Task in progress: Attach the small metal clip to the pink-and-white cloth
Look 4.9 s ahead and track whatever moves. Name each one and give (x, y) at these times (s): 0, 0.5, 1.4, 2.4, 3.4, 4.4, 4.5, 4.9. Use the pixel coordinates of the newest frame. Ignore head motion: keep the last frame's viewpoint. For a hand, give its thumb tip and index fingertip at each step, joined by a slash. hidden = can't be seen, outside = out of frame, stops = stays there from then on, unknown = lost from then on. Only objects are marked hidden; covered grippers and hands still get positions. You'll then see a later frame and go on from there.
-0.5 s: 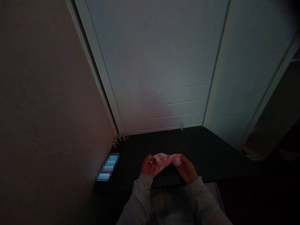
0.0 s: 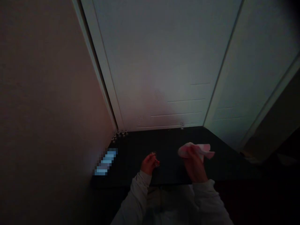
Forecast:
pink-and-white cloth: (196, 150) (169, 155) (167, 153) stops
small metal clip: (155, 159) (160, 158) (160, 160) stops
left hand: (155, 156)/(155, 155) (160, 161)/(160, 155) (160, 161)/(159, 158) (159, 162)/(158, 158) (159, 163)/(158, 160) stops
right hand: (189, 150)/(190, 146) (166, 158)/(163, 157) (163, 162)/(162, 156) (168, 157)/(166, 156) (164, 161)/(166, 157) (169, 157)/(167, 158) (168, 157)/(167, 156) (165, 161)/(166, 157)

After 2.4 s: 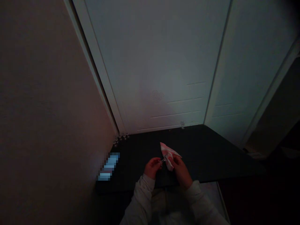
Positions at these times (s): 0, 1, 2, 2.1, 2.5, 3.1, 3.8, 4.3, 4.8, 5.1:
right hand: (170, 158)/(168, 157) (167, 162)/(168, 158) (171, 158)/(169, 159) (170, 158)/(169, 157) (167, 162)/(169, 158) (168, 161)/(167, 162) (167, 161)/(167, 160) (167, 163)/(167, 160) (167, 161)/(167, 162) (168, 161)/(167, 160)

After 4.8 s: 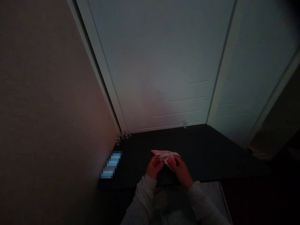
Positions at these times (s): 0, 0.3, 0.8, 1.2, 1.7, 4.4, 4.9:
left hand: (163, 163)/(160, 157) (163, 162)/(161, 160) (161, 158)/(162, 164) (162, 162)/(160, 158) (162, 163)/(160, 159) (161, 160)/(161, 159) (161, 161)/(162, 160)

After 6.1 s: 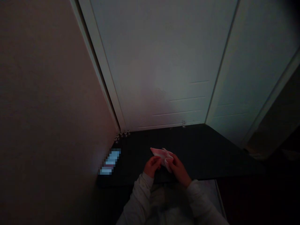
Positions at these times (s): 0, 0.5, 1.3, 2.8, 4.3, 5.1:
right hand: (168, 159)/(166, 154) (165, 164)/(165, 155) (166, 162)/(164, 160) (167, 161)/(166, 160) (167, 160)/(165, 157) (166, 162)/(164, 158)

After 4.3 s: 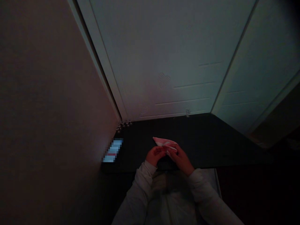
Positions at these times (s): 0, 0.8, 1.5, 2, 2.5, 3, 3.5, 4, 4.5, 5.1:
pink-and-white cloth: (165, 143) (166, 143) (166, 146) (167, 148) (166, 149) (166, 147) (165, 150) (164, 149) (164, 151) (164, 151)
left hand: (165, 153)/(163, 149) (165, 153)/(162, 149) (162, 149)/(160, 148) (159, 148)/(159, 147) (158, 147)/(157, 147) (156, 146)/(155, 146) (157, 147)/(157, 147) stops
right hand: (170, 149)/(167, 146) (169, 151)/(166, 147) (170, 149)/(166, 146) (171, 150)/(166, 146) (170, 150)/(166, 146) (172, 151)/(167, 143) (168, 153)/(168, 151) (168, 154)/(164, 150) (167, 154)/(166, 153) (168, 152)/(163, 149)

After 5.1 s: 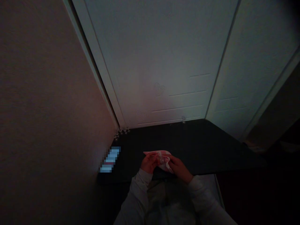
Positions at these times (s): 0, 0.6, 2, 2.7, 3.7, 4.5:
pink-and-white cloth: (162, 159) (160, 159) (156, 141) (154, 128) stops
small metal clip: (160, 159) (157, 160) (154, 138) (152, 130) stops
left hand: (157, 156)/(156, 154) (155, 155)/(155, 154) (152, 136)/(153, 136) (149, 126)/(150, 128) stops
right hand: (167, 160)/(161, 156) (163, 163)/(160, 163) (159, 139)/(159, 140) (155, 131)/(154, 130) stops

